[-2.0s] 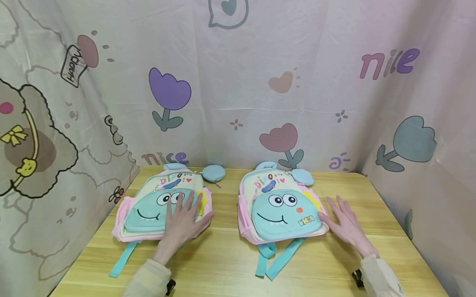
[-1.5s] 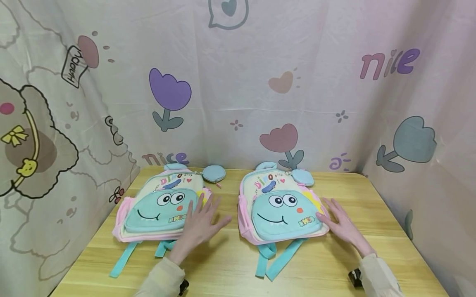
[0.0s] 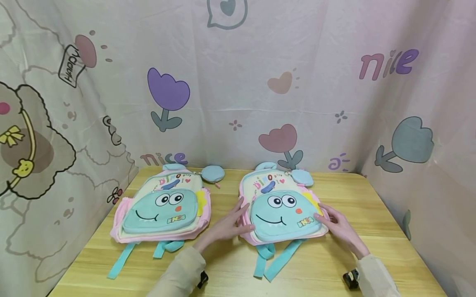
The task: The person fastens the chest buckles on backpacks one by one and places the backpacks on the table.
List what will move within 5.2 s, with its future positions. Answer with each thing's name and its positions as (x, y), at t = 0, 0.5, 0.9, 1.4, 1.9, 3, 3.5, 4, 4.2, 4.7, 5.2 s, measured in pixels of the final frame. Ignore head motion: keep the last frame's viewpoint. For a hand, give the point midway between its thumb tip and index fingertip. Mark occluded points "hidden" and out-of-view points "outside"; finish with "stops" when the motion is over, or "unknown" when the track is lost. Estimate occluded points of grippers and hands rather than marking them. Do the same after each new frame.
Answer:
pink and teal dinosaur backpack: (281, 207) (282, 208) (282, 208) (283, 208) (284, 206) (289, 197) (293, 192) (297, 189) (297, 187) (298, 181) (291, 186)
right hand: (315, 212) (315, 212) (315, 211) (314, 210) (316, 210) (321, 194) (321, 184) (318, 175) (315, 174) (311, 165) (295, 169)

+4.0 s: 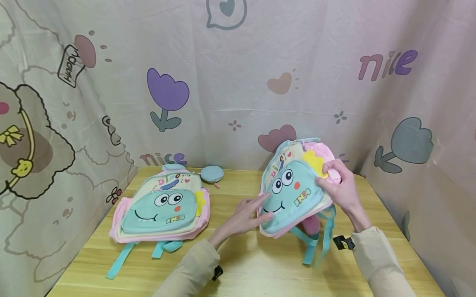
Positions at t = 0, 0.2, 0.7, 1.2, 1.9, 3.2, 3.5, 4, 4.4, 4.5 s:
pink and teal dinosaur backpack: (296, 189) (296, 187) (297, 181) (289, 186) (280, 190) (268, 191) (263, 191) (257, 194) stops
left hand: (268, 206) (270, 202) (274, 186) (271, 177) (266, 173) (255, 162) (250, 161) (242, 161) (238, 163) (236, 163)
right hand: (317, 176) (313, 174) (310, 165) (294, 169) (282, 164) (267, 172) (263, 179) (258, 193) (262, 200) (264, 203)

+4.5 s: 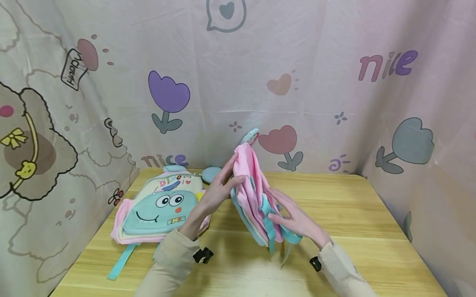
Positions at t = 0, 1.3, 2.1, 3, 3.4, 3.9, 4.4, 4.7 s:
pink and teal dinosaur backpack: (254, 196) (256, 198) (275, 203) (287, 208) stops
left hand: (236, 164) (229, 176) (243, 193) (250, 209) (251, 211) (269, 217) (275, 223) (275, 223)
right hand: (265, 204) (278, 211) (300, 215) (307, 219) stops

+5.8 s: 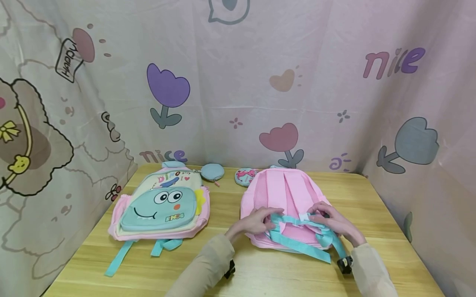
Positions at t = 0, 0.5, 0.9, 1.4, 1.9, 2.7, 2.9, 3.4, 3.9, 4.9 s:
left hand: (276, 222) (277, 217) (277, 212) (272, 227) (275, 228) (276, 224) (275, 221) (275, 222) (277, 222) (278, 219)
right hand: (307, 218) (307, 219) (307, 219) (304, 221) (301, 225) (300, 224) (298, 223) (295, 224) (293, 224) (291, 223)

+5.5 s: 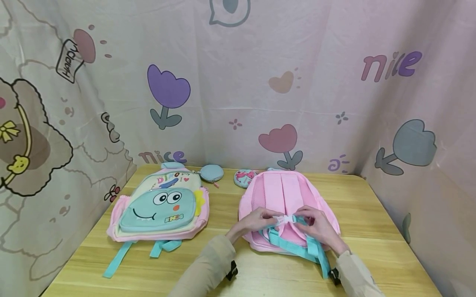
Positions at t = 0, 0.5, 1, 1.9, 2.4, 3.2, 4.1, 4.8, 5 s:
pink and teal dinosaur backpack: (287, 211) (287, 211) (287, 212) (287, 212) (287, 212) (288, 212) (295, 213) (301, 212) (302, 212)
left hand: (277, 221) (278, 220) (278, 222) (277, 223) (277, 223) (278, 226) (286, 226) (292, 225) (292, 225)
right hand: (289, 224) (290, 222) (288, 223) (288, 224) (288, 225) (291, 226) (302, 227) (309, 226) (309, 226)

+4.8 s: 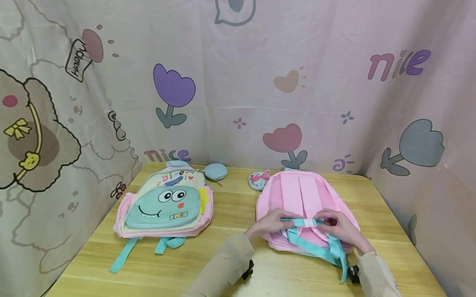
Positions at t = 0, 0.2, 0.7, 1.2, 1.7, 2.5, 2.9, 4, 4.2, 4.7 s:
left hand: (295, 224) (295, 225) (295, 224) (294, 223) (286, 220) (252, 206) (223, 202) (153, 209) (146, 211) (144, 213)
right hand: (313, 226) (313, 226) (312, 226) (313, 226) (314, 219) (294, 204) (270, 206) (219, 219) (214, 217) (204, 217)

